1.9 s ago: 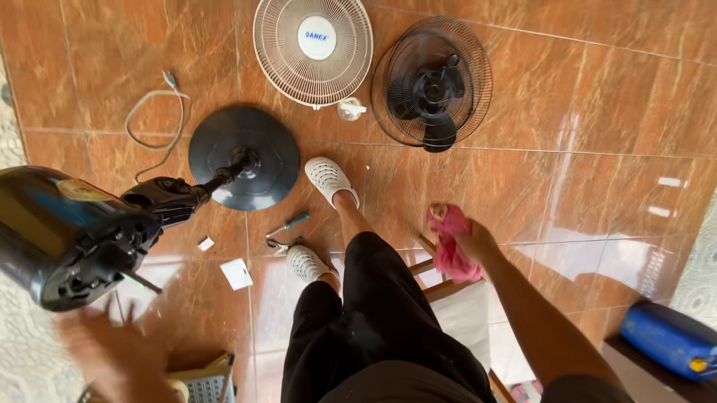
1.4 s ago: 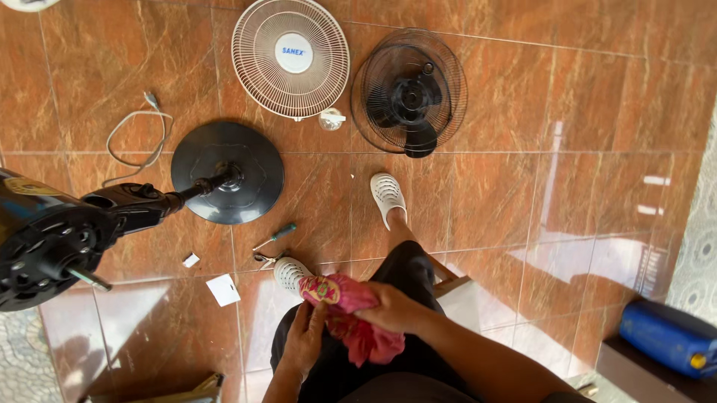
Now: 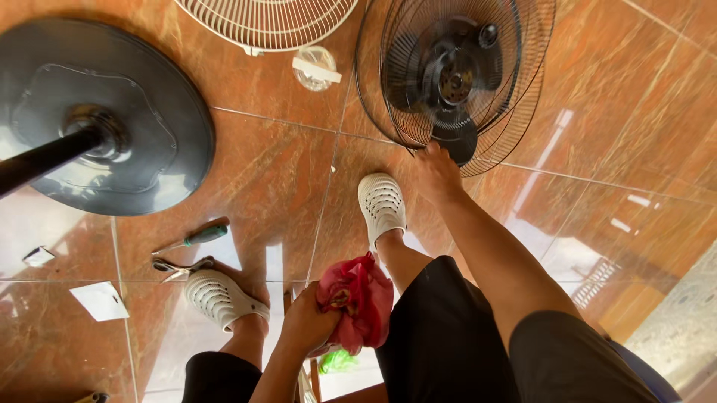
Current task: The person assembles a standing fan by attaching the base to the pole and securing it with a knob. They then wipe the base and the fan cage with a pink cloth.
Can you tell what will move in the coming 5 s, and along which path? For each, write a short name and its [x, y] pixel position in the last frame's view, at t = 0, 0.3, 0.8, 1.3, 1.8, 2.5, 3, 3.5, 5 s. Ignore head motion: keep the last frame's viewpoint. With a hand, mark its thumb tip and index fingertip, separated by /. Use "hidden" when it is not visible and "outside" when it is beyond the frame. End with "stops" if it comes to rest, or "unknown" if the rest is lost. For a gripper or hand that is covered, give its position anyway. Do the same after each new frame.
pink patterned cloth: [356, 302] [339, 289] [299, 315] outside outside outside outside outside outside
black wire rear fan cage: [450, 69] [447, 49] [491, 138] [502, 252] outside [61, 397] [185, 346] [205, 399] outside
left hand: [336, 307]/[330, 288] [323, 296]/[318, 278] [281, 326]/[285, 303] outside outside outside outside outside outside
right hand: [423, 170]/[424, 161] [456, 175]/[455, 174] [562, 210]/[549, 214] outside/[503, 401] outside outside outside outside outside

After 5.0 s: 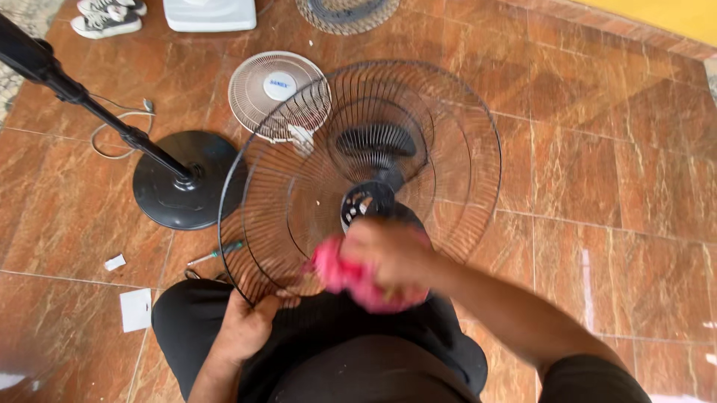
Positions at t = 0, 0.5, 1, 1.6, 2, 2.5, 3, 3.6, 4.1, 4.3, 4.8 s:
pink patterned cloth: [358, 272] [343, 296] [327, 246] [292, 258] [333, 278] [383, 237] [404, 189] [403, 128] [358, 240] [423, 107] [428, 115]
black wire rear fan cage: [363, 193] [344, 196] [327, 198] [356, 204] [370, 197] [350, 174] [337, 170] [372, 175] [363, 159] [371, 170] [378, 181]
left hand: [274, 295]/[289, 274] [277, 293]/[290, 265] [272, 288]/[280, 263] [286, 287]/[290, 247] [294, 281]/[299, 246] [280, 264]/[290, 237] [268, 266]/[278, 236] [275, 271]/[283, 235] [270, 270]/[279, 236] [275, 270]/[285, 235] [282, 283]/[295, 250]
right hand: [356, 258]/[362, 258] [346, 308]/[345, 296] [324, 266]/[320, 251] [300, 267]/[289, 250] [319, 285]/[310, 241] [372, 228]/[382, 205] [414, 196]/[415, 168] [420, 128]/[420, 103] [373, 216]/[371, 195] [432, 116]/[461, 80] [440, 115]/[473, 88]

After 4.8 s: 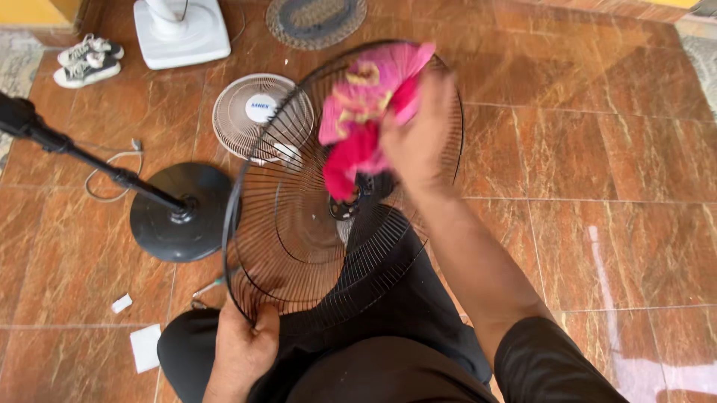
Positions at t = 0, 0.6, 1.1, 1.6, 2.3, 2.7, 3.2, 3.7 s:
pink patterned cloth: [367, 112] [328, 292] [412, 227] [445, 217] [326, 141] [314, 226] [337, 250] [321, 300]
black wire rear fan cage: [343, 187] [308, 206] [296, 222] [320, 257] [322, 253] [329, 218] [323, 224] [307, 240]
left hand: [263, 309]/[271, 273] [262, 270]/[255, 252] [124, 294]/[185, 274] [99, 241]/[151, 217] [256, 136]/[252, 144] [219, 127]/[225, 140] [195, 138]/[203, 148] [168, 167]/[182, 184]
right hand: [380, 109]/[404, 76] [308, 315]/[296, 291] [390, 214]/[377, 177] [444, 187]/[442, 169] [322, 166]/[294, 107] [326, 255]/[304, 241] [351, 256]/[338, 233] [322, 315]/[307, 306]

